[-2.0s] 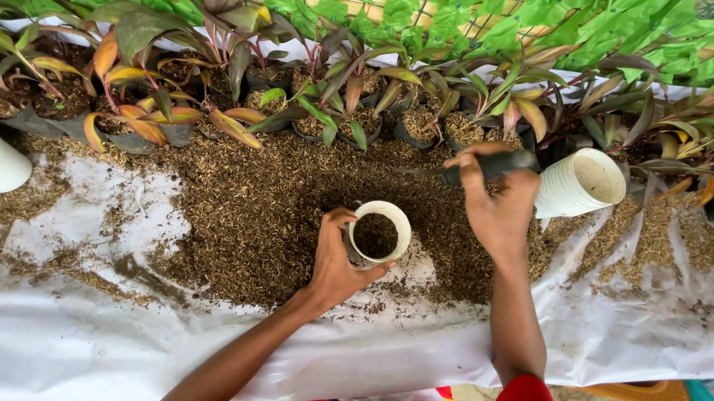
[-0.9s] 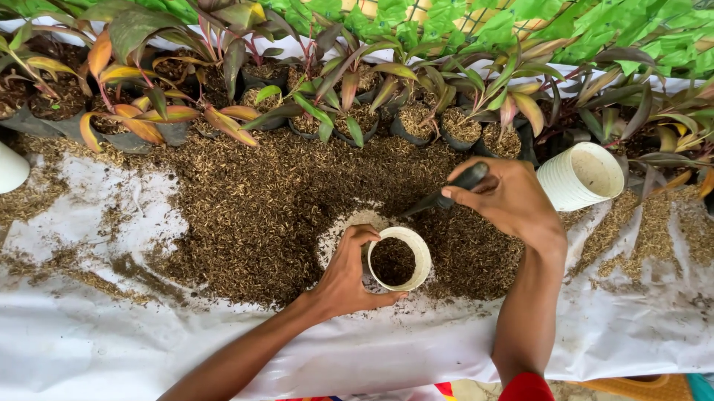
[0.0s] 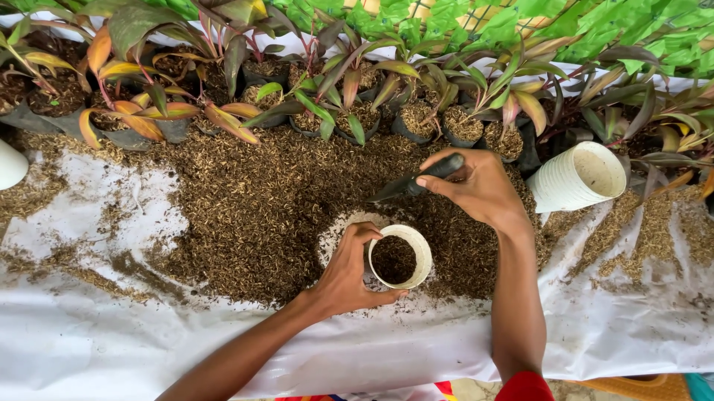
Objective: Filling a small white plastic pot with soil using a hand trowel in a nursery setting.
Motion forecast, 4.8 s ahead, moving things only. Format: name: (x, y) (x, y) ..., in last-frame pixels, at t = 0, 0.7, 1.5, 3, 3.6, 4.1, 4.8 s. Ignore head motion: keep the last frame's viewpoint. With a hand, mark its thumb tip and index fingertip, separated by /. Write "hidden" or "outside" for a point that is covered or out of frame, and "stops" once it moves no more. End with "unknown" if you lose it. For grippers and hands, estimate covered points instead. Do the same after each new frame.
small white plastic pot: (397, 257) (398, 257) (397, 257) (366, 227) (368, 230) stops
black hand trowel: (415, 184) (412, 199) (375, 195) (426, 212) (428, 217) stops
left hand: (399, 291)/(380, 237) (400, 290)/(383, 239) (399, 293)/(391, 232) (380, 255)/(348, 209) (380, 259)/(350, 201) (378, 269)/(362, 207) (372, 268)/(357, 205)
right hand: (426, 187)/(421, 168) (440, 213)/(434, 208) (399, 205)/(385, 193) (458, 214)/(438, 197) (457, 221)/(437, 204) stops

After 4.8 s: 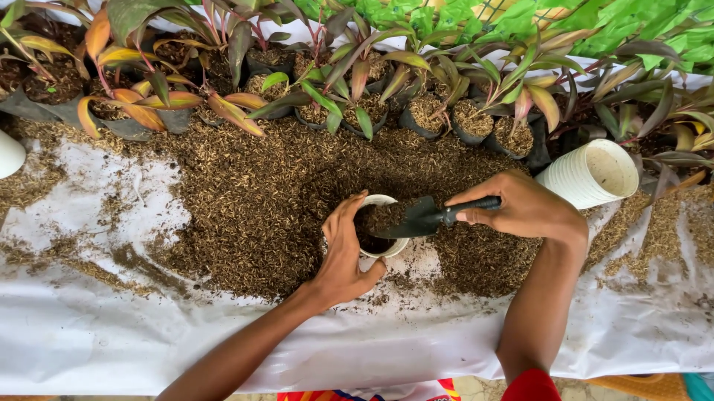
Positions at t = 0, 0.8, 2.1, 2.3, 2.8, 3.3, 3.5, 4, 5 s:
black hand trowel: (435, 217) (437, 219) (399, 190) (385, 190) (387, 186) (422, 174) (436, 191) (433, 211) (430, 216)
left hand: (378, 264)/(364, 201) (393, 263)/(364, 207) (392, 263)/(372, 214) (393, 267)/(374, 217) (393, 267)/(373, 215) (388, 257)/(361, 211) (388, 251)/(345, 193) (388, 255)/(348, 198) (391, 256)/(359, 203)
right hand: (464, 217)/(445, 203) (463, 225)/(448, 210) (421, 203)/(413, 193) (407, 202)/(394, 195) (412, 196)/(397, 182) (451, 186)/(432, 166) (466, 202)/(450, 181) (458, 216)/(439, 200) (460, 219)/(439, 207)

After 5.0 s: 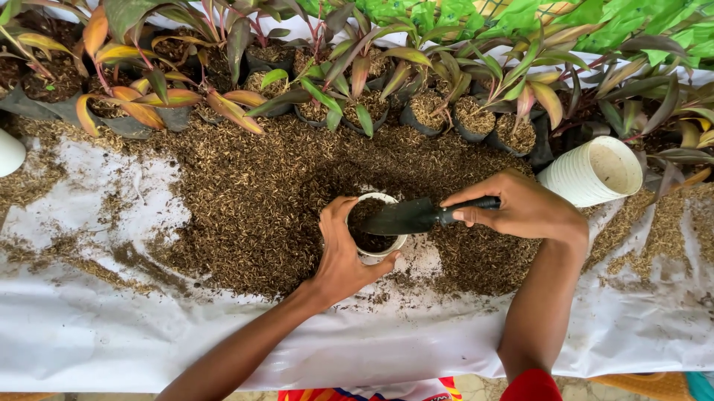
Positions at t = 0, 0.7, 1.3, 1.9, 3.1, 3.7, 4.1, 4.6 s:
small white plastic pot: (375, 227) (377, 227) (376, 227) (378, 227) (399, 258) (398, 256) (374, 229) (372, 227)
black hand trowel: (431, 214) (430, 225) (431, 223) (451, 219) (389, 193) (395, 183) (436, 182) (450, 209)
left hand: (392, 254)/(360, 201) (397, 257)/(358, 199) (399, 255)/(357, 195) (397, 254)/(361, 193) (410, 289)/(398, 245) (408, 286)/(397, 241) (393, 254)/(368, 209) (394, 246)/(354, 203)
right hand: (461, 217)/(441, 206) (454, 229)/(439, 218) (453, 230)/(442, 222) (475, 228)/(465, 218) (411, 209)/(404, 211) (425, 201)/(406, 182) (467, 196)/(446, 169) (481, 227)/(459, 197)

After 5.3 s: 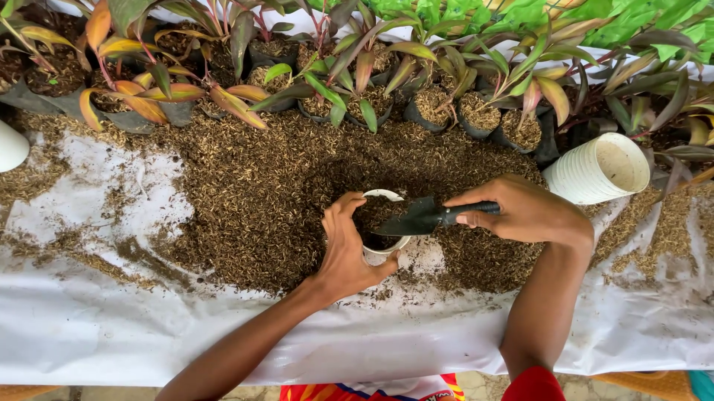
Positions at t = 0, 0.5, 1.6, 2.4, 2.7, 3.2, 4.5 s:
black hand trowel: (433, 216) (442, 216) (457, 215) (482, 200) (460, 197) (434, 192) (447, 175)
left hand: (395, 255)/(365, 201) (401, 254)/(365, 197) (395, 260)/(370, 202) (404, 258)/(384, 205) (406, 262)/(384, 207) (400, 261)/(384, 216) (392, 248)/(359, 194)
right hand: (460, 222)/(439, 205) (468, 223)/(446, 207) (483, 219)/(466, 211) (507, 213)/(494, 196) (478, 208)/(467, 196) (461, 211)/(450, 191) (478, 193)/(456, 161)

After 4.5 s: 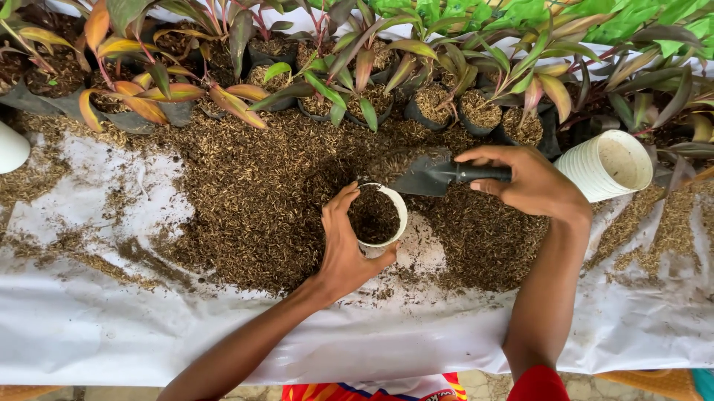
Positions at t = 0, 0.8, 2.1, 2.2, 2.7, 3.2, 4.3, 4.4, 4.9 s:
black hand trowel: (448, 174) (444, 176) (445, 170) (449, 166) (444, 167) (435, 166) (435, 181) (431, 180) (430, 178)
right hand: (480, 192)/(457, 160) (484, 193)/(455, 164) (479, 189)/(455, 159) (480, 188)/(458, 156) (477, 188)/(455, 153) (468, 185)/(447, 151) (450, 162)/(481, 137) (434, 167)/(460, 139) (437, 159)/(458, 133)

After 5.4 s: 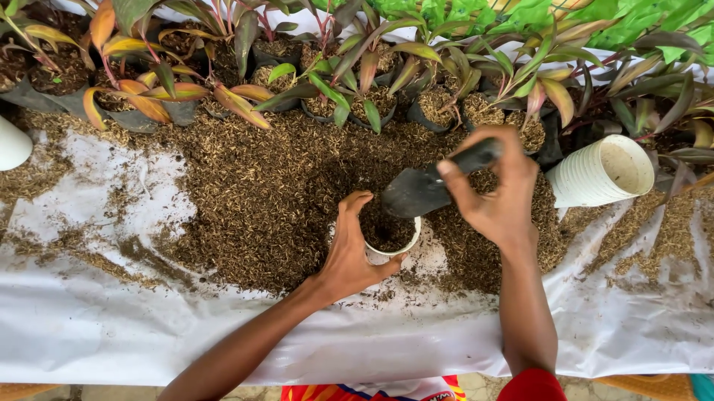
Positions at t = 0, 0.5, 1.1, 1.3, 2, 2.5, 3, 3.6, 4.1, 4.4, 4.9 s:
black hand trowel: (435, 183) (429, 189) (412, 197) (421, 191) (408, 196) (409, 197) (406, 199) (408, 201) (405, 200) (416, 196) (420, 193)
right hand: (448, 164)/(465, 142) (433, 176)/(447, 156) (411, 184)/(424, 165) (423, 172)/(444, 159) (399, 182)/(419, 174) (402, 184)/(422, 182) (400, 185)/(416, 184) (405, 188)/(423, 190) (403, 192)/(418, 192) (420, 182)/(433, 185) (427, 175)/(437, 186)

